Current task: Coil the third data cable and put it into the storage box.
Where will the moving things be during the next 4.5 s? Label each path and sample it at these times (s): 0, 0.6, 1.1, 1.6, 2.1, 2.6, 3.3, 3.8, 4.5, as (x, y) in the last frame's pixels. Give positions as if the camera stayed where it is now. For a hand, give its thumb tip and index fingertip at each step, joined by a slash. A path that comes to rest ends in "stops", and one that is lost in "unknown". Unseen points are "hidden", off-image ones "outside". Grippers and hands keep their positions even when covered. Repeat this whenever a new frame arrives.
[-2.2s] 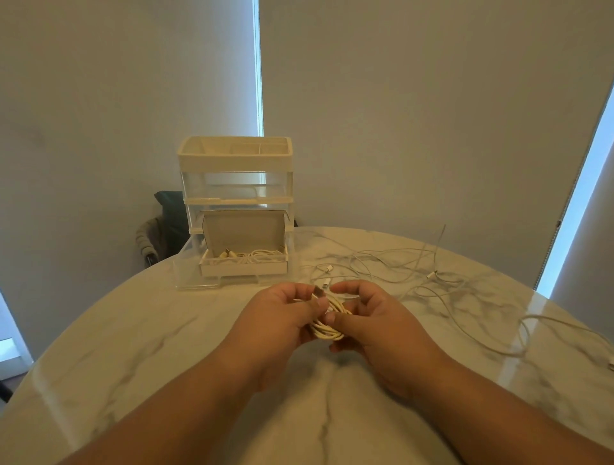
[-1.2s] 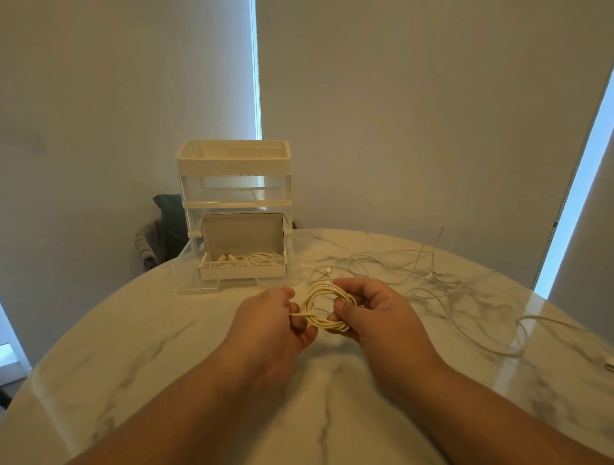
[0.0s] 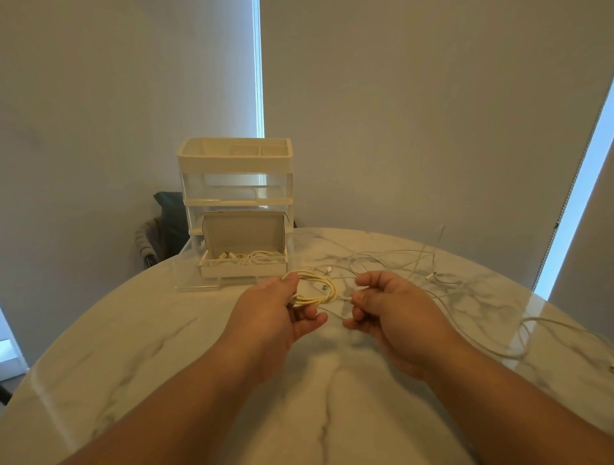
cream coiled data cable: (315, 289) (333, 293) (339, 294) (339, 288) (336, 312) (340, 335) (332, 337) (336, 314) (330, 322)
left hand: (300, 276)/(308, 282) (314, 289)/(317, 297) (326, 280)/(319, 265) (302, 293)/(306, 285) (353, 324)/(353, 297) (341, 339)/(353, 333) (324, 309)/(322, 319) (323, 287)/(359, 328) (315, 314)/(320, 298)
right hand: (354, 299)/(351, 286) (340, 300)/(329, 307) (346, 298)/(336, 308) (354, 290)/(344, 297) (342, 306)/(335, 312) (344, 318)/(332, 312) (340, 320)/(334, 310) (344, 306)/(342, 296) (344, 294)/(336, 305)

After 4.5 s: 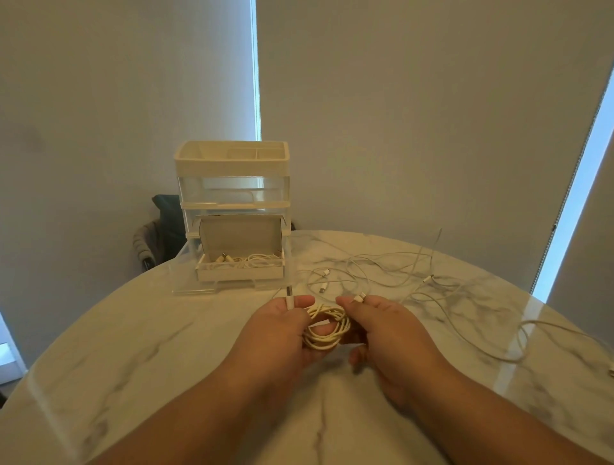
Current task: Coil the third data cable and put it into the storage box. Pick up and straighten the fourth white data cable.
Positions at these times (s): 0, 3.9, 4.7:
cream coiled data cable: (325, 326) (234, 259) (225, 258)
left hand: (310, 318)/(316, 302) (215, 249)/(210, 244) (313, 263)/(320, 260)
right hand: (340, 298)/(332, 309) (240, 233)/(248, 247) (423, 251)/(410, 248)

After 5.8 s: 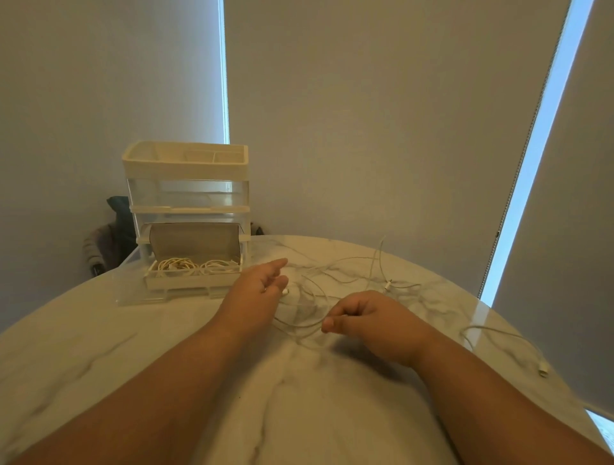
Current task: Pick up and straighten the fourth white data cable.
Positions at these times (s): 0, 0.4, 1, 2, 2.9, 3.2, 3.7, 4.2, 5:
thick white data cable: (321, 323) (328, 287) (343, 269) (330, 266) (329, 272) (335, 266) (320, 258) (304, 270) (299, 243)
left hand: (284, 274)/(289, 257) (293, 295)/(282, 304) (252, 275)/(257, 277) (250, 259)/(246, 278) (257, 262)/(256, 276) (263, 269)/(256, 290) (253, 267)/(261, 279) (263, 263)/(272, 277) (267, 262)/(297, 255)
right hand: (321, 322)/(323, 327) (352, 276)/(346, 286) (387, 255)/(381, 262) (352, 294)/(360, 305) (309, 308)/(290, 328) (314, 298)/(294, 298) (332, 273)/(323, 287) (331, 274)/(323, 276) (332, 268)/(329, 251)

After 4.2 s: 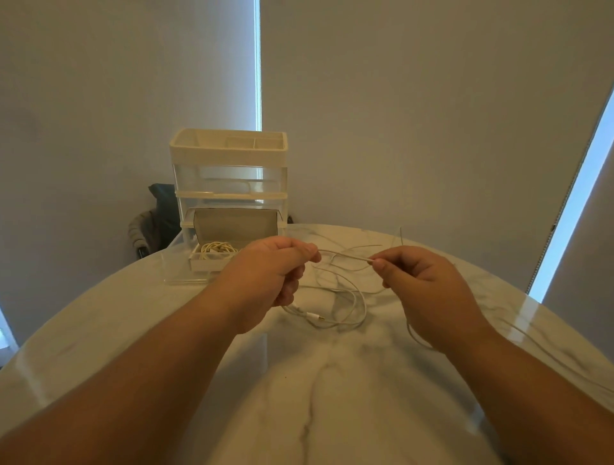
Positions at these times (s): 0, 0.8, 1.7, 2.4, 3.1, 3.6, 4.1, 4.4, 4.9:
thick white data cable: (350, 256) (348, 228) (358, 254) (357, 253) (356, 251) (366, 254) (367, 263) (356, 270) (329, 267)
left hand: (310, 247)/(319, 262) (320, 245)/(349, 239) (349, 285)/(367, 282) (349, 266)/(370, 266) (339, 276)/(360, 271) (345, 281)/(371, 280) (350, 294)/(382, 302) (356, 290)/(374, 305) (335, 243)/(367, 233)
right hand: (379, 261)/(371, 262) (382, 255)/(378, 237) (373, 257)/(370, 255) (378, 258)/(373, 255) (381, 263)/(371, 253) (387, 255)/(377, 254) (377, 264)/(362, 253) (367, 269)/(356, 277) (347, 282)/(338, 298)

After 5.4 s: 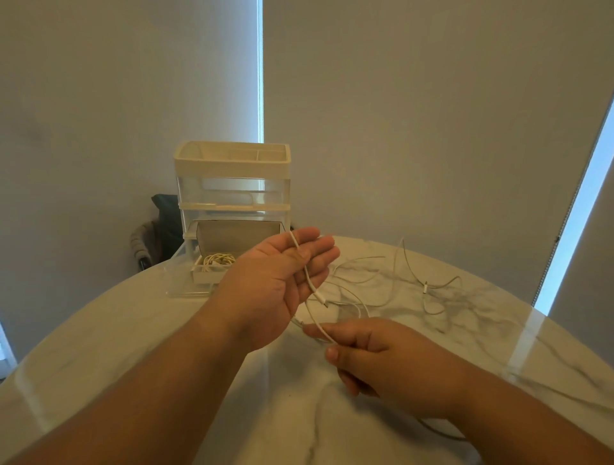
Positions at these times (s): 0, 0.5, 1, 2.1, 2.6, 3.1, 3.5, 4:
thick white data cable: (312, 312) (328, 312) (351, 302) (352, 307) (354, 303) (337, 280) (306, 289) (294, 282)
left hand: (306, 249)/(320, 232) (323, 289)/(345, 289) (351, 297)/(364, 322) (347, 318)/(360, 334) (354, 307)/(351, 338) (314, 256)/(305, 275) (279, 242)/(271, 244) (285, 238)/(302, 231)
right hand: (324, 339)/(297, 324) (340, 311)/(330, 318) (360, 297)/(352, 314) (358, 302)/(353, 300) (361, 298)/(351, 299) (350, 303)/(336, 314) (326, 328)/(307, 330) (317, 348)/(294, 332)

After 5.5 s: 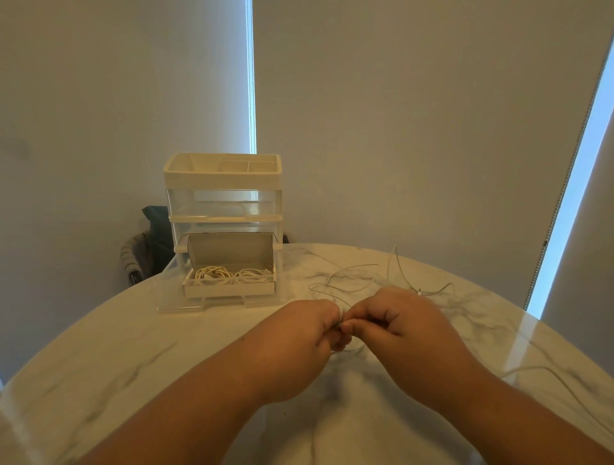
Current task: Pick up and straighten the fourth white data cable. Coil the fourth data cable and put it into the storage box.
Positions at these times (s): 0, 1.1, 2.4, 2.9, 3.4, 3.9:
thick white data cable: (341, 324) (341, 331) (296, 286) (306, 298) (290, 298) (336, 301)
left hand: (345, 327)/(346, 340) (331, 349)/(347, 351) (296, 263)/(310, 243) (312, 279)/(323, 257) (287, 274)/(300, 260) (339, 306)/(362, 298)
right hand: (345, 323)/(335, 333) (346, 330)/(340, 337) (304, 363)/(281, 348) (330, 325)/(327, 336) (328, 330)/(334, 343) (338, 325)/(330, 332)

